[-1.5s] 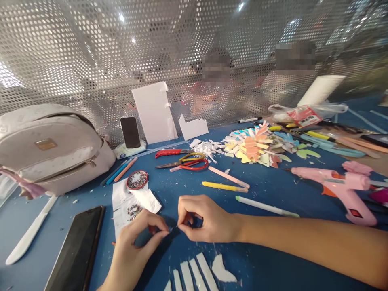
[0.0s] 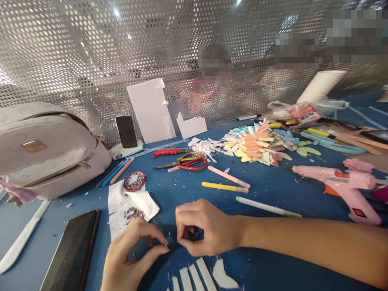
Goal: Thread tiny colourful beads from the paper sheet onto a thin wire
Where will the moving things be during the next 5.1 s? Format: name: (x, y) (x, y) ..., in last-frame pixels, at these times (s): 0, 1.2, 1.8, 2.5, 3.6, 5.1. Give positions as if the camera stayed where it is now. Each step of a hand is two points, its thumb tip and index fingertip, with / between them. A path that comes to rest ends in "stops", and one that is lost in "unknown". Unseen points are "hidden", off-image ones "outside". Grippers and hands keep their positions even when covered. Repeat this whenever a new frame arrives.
thin beading wire: (173, 242) (175, 245) (174, 245) (177, 233) (177, 235) (176, 240)
left hand: (164, 244)/(161, 244) (169, 246)/(169, 248) (167, 241)/(171, 246) (139, 210)/(140, 211) (139, 224)/(140, 230) (172, 240)/(165, 237)
right hand: (183, 240)/(185, 241) (183, 238)/(185, 243) (176, 247)/(177, 241) (181, 232)/(181, 234) (181, 233)/(181, 234) (185, 235)/(187, 236)

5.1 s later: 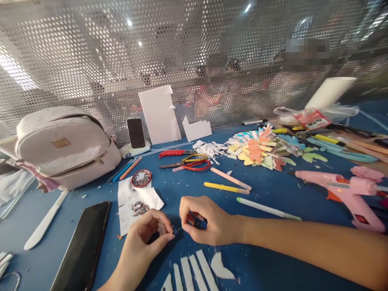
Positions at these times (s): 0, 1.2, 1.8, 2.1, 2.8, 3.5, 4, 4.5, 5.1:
left hand: (175, 230)/(169, 228) (175, 231)/(171, 230) (175, 231)/(171, 231) (175, 231)/(171, 231) (174, 228)/(171, 230) (174, 231)/(174, 235) stops

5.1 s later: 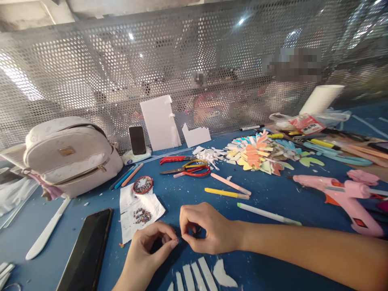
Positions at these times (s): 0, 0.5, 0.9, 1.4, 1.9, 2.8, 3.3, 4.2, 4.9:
thin beading wire: (181, 238) (179, 238) (175, 223) (176, 199) (197, 266) (184, 251) (197, 249) (195, 232) (192, 238)
left hand: (176, 239)/(176, 241) (174, 234)/(176, 238) (166, 221)/(175, 219) (169, 211)/(180, 197) (190, 254)/(192, 221) (174, 247)/(171, 236) (193, 257)/(191, 245) (172, 231)/(171, 228) (172, 232)/(174, 223)
right hand: (187, 236)/(187, 236) (184, 239)/(182, 236) (179, 220)/(176, 223) (169, 218)/(178, 201) (186, 256)/(193, 239) (195, 243)/(200, 233) (212, 234)/(211, 225) (208, 225)/(208, 218) (201, 230)/(199, 222)

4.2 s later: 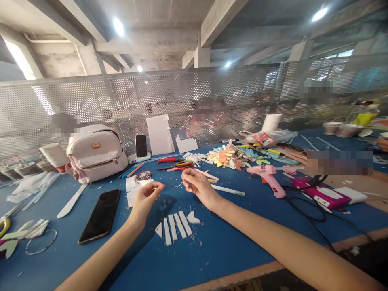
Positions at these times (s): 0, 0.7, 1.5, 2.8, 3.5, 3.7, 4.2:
thin beading wire: (177, 185) (175, 189) (171, 194) (172, 198) (174, 200) (175, 199) (174, 196)
left hand: (164, 185)/(163, 188) (164, 186)/(166, 186) (167, 190)/(165, 192) (172, 194)/(167, 186) (177, 202)/(169, 189) stops
right hand: (183, 175)/(184, 177) (179, 178)/(180, 181) (173, 190)/(174, 188) (173, 192)/(174, 194) stops

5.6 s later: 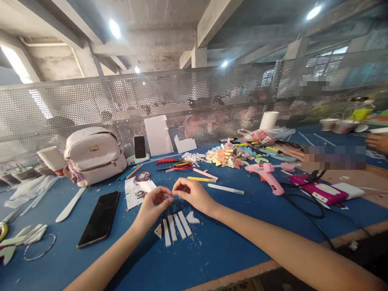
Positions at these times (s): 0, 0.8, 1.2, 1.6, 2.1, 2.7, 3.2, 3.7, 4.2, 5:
left hand: (175, 197)/(172, 196) (174, 197)/(174, 198) (169, 195)/(171, 197) stops

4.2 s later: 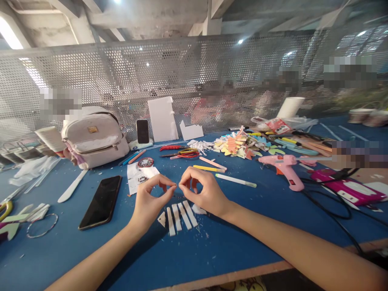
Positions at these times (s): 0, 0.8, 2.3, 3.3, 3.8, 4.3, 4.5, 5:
thin beading wire: (178, 189) (178, 189) (170, 181) stops
left hand: (174, 186)/(174, 188) (175, 187)/(174, 189) (167, 180)/(168, 183) stops
right hand: (182, 185)/(184, 189) (181, 186)/(184, 189) (172, 176)/(173, 177) (173, 179)/(174, 178) stops

